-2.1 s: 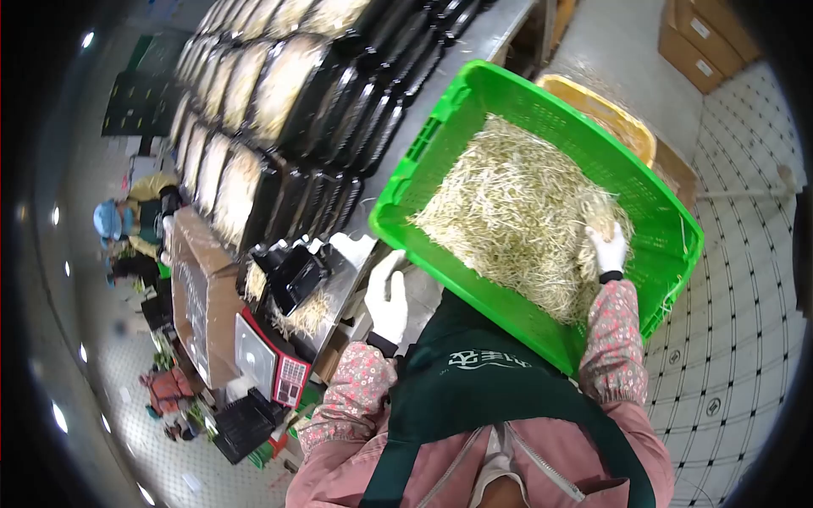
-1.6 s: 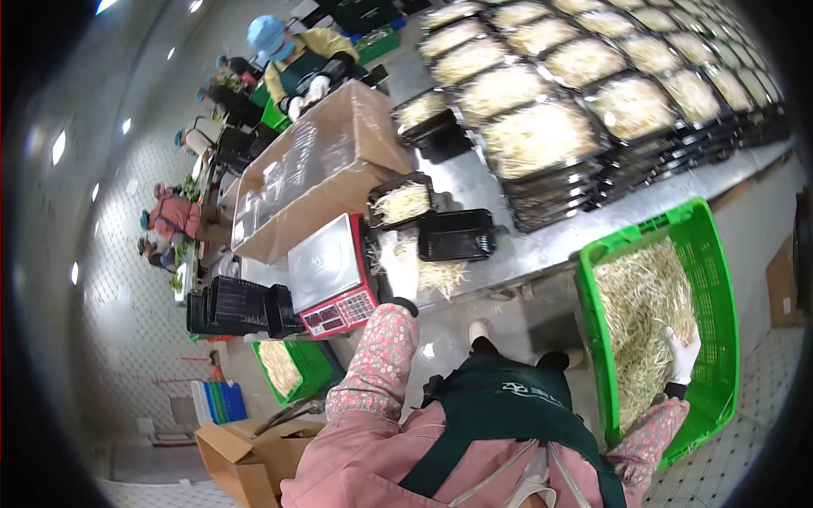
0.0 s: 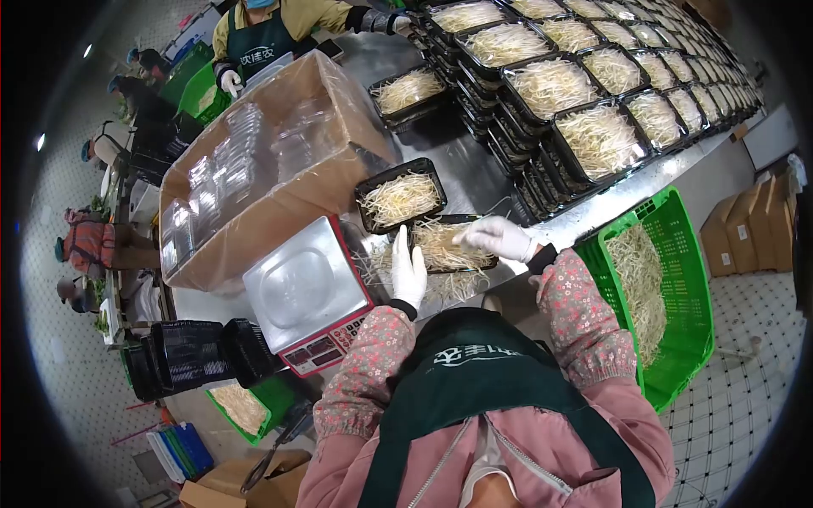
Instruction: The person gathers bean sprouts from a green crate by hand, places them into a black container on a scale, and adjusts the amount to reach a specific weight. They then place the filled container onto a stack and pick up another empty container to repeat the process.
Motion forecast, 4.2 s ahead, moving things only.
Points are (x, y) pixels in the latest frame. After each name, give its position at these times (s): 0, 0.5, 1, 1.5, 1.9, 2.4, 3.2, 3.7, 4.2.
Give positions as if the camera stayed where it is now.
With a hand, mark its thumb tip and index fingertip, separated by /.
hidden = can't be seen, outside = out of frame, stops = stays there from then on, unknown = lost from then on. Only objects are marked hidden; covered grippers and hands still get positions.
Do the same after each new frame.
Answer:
black plastic tray: (453, 245) (459, 241) (450, 239) (451, 243) (423, 229) (280, 286) stops
handful of bean sprouts: (451, 245) (462, 241) (450, 239) (452, 244) (422, 230) (279, 288) stops
pile of bean sprouts: (451, 284) (451, 284) (451, 284) (451, 284) (451, 284) (423, 266) (431, 250) (442, 252) (425, 246)
left hand: (418, 250)/(402, 227) (435, 247)/(425, 218) (443, 252)/(444, 228) (404, 258)/(395, 242) (373, 256)/(364, 237) (267, 322)/(256, 315) (405, 261)/(406, 255) (421, 276)/(420, 246) (427, 279)/(415, 257)
right hand: (465, 245)/(456, 242) (493, 218)/(496, 195) (450, 249)/(454, 222) (499, 231)/(498, 222) (493, 229)/(484, 215) (458, 288)/(462, 234) (453, 245)/(444, 233) (455, 250)/(457, 212) (442, 260)/(440, 229)

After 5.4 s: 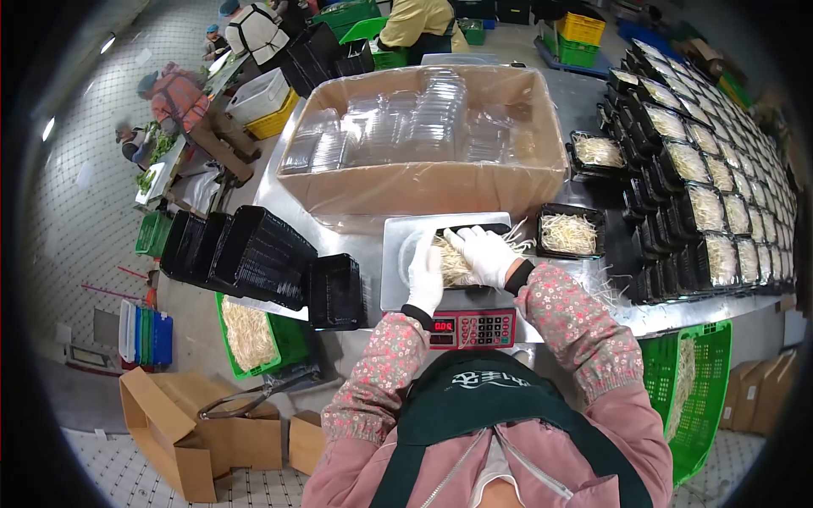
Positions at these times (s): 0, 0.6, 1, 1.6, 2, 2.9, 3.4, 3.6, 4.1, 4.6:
left hand: (436, 247)/(430, 226) (398, 244)/(392, 221) (483, 270)/(474, 236) (475, 270)/(466, 230) (432, 258)/(413, 229) (443, 265)/(445, 235) (470, 261)/(471, 239) (438, 256)/(444, 233) (479, 268)/(474, 237) (493, 273)/(478, 237)
right hand: (466, 275)/(452, 233) (540, 249)/(536, 195) (511, 275)/(508, 245) (580, 227)/(579, 214) (531, 254)/(532, 214) (575, 254)/(576, 229) (532, 247)/(531, 243) (577, 226)/(575, 222) (465, 268)/(480, 228) (452, 168)/(453, 138)

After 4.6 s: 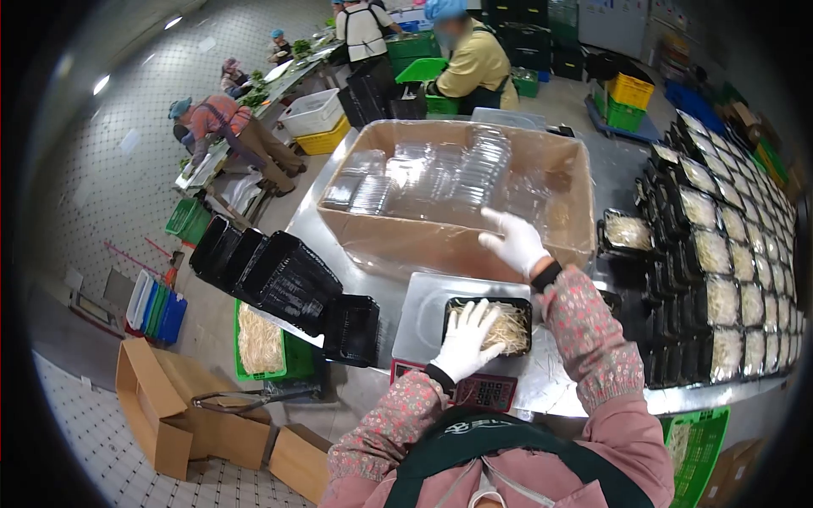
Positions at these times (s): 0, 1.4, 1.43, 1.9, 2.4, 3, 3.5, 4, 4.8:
black plastic tray: (488, 326) (489, 333) (489, 332) (485, 326) (483, 326) (477, 322) (488, 332) (633, 218) (638, 221)
clear plastic lid: hidden (497, 324) (491, 327) (485, 323) (483, 323) (478, 319) (488, 330) (633, 217) (638, 220)
left hand: (501, 345)/(495, 309) (460, 327)/(461, 311) (462, 321)/(461, 307) (450, 305)/(451, 297) (446, 348)/(444, 345) (485, 342)/(499, 348) (479, 355)/(481, 364) (495, 359)/(502, 359) (524, 371)/(528, 367)
right hand: (482, 241)/(488, 211) (538, 324)/(545, 297) (536, 318)/(541, 297) (518, 301)/(518, 297) (521, 343)/(530, 338) (454, 310)/(464, 281) (492, 307)/(491, 304) (643, 229)/(648, 233) (652, 365)/(648, 361)

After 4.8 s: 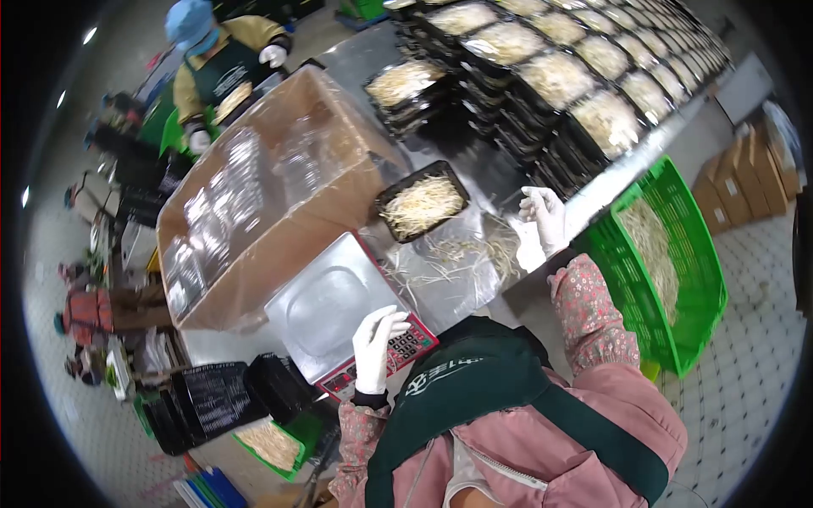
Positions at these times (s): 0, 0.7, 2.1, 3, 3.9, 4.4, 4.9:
black plastic tray: (422, 202) (422, 202) (445, 185) (419, 186) stops
small bunch of bean sprouts: (476, 250) (481, 252) (466, 266) (465, 268) (475, 253) (477, 247) (436, 171)
left hand: (389, 320)/(394, 310) (436, 266)/(406, 258) (422, 243)/(396, 235) (484, 306)/(445, 271) (481, 282)/(465, 259) (470, 264)/(466, 260) (435, 206)/(430, 194)
right hand: (531, 193)/(525, 192) (505, 252)/(528, 223) (467, 180)/(458, 180) (497, 286)/(480, 234) (497, 254)/(481, 218) (497, 244)/(493, 238) (463, 159)/(454, 152)

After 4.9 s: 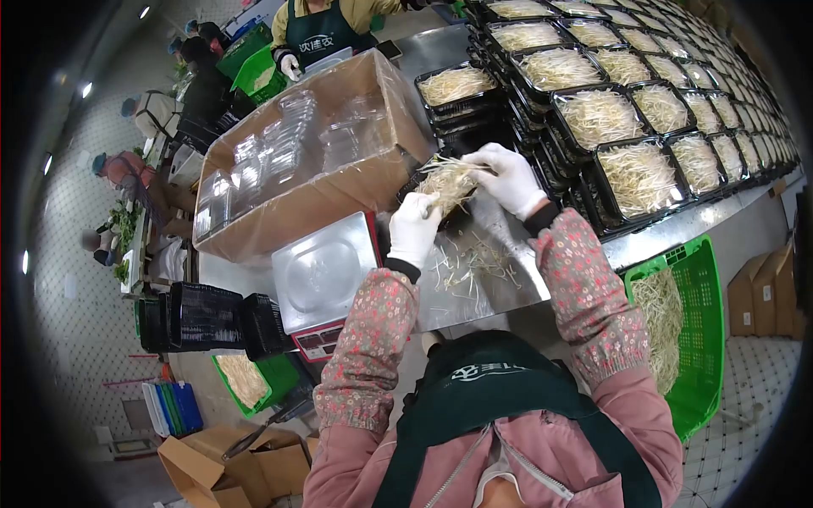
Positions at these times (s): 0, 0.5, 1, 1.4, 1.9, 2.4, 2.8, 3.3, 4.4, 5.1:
bean sprout scraps: (473, 264) (473, 264) (473, 264) (464, 274) (465, 281) (465, 281) (465, 281) (462, 279) hidden hidden
left hand: (439, 212)/(437, 199) (413, 268)/(405, 248) (425, 263)/(405, 246) (448, 282)/(447, 262) (419, 218)/(400, 209) (398, 212)/(389, 198) (417, 222)/(404, 203) (446, 267)/(424, 250) (530, 291)/(523, 243) (558, 327)/(575, 303)
right hand: (473, 174)/(467, 165) (506, 205)/(505, 193) (495, 234)/(503, 209) (483, 251)/(475, 241) (429, 203)/(423, 180) (420, 215)/(424, 183) (429, 216)/(424, 180) (469, 270)/(472, 245) (552, 314)/(542, 306) (563, 317)/(555, 299)

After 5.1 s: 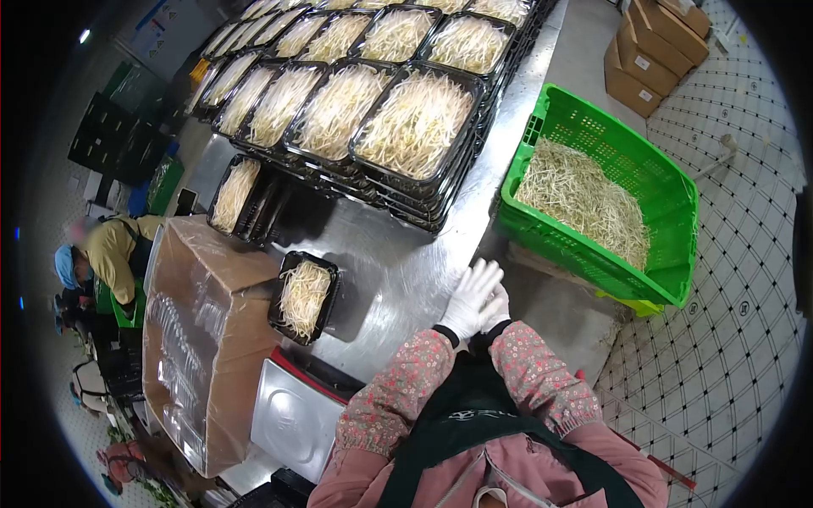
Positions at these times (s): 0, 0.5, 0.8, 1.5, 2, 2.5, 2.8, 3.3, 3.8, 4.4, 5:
bean sprout scraps: hidden (511, 296) (568, 301) hidden hidden hidden hidden hidden hidden hidden hidden
clump of bean sprouts: hidden hidden hidden hidden hidden hidden hidden (617, 203) (614, 203) (622, 197) (604, 192)
left hand: (494, 295)/(488, 264) (495, 227)/(489, 196) (498, 250)/(501, 235) (582, 203)/(559, 187) (605, 184)/(584, 184) (612, 221)/(606, 223) (622, 220)/(613, 226) (614, 208)/(600, 221) (601, 196)/(599, 213) (601, 197)/(604, 210) (582, 183)/(584, 190)
right hand: (497, 273)/(476, 267) (527, 279)/(508, 271) (587, 270)/(566, 267) (659, 139)/(663, 128) (630, 190)/(630, 181) (629, 232)/(621, 229) (628, 196)/(632, 202) (621, 196)/(629, 204) (622, 210)/(622, 211) (632, 233)/(637, 210) (601, 208)/(614, 184)

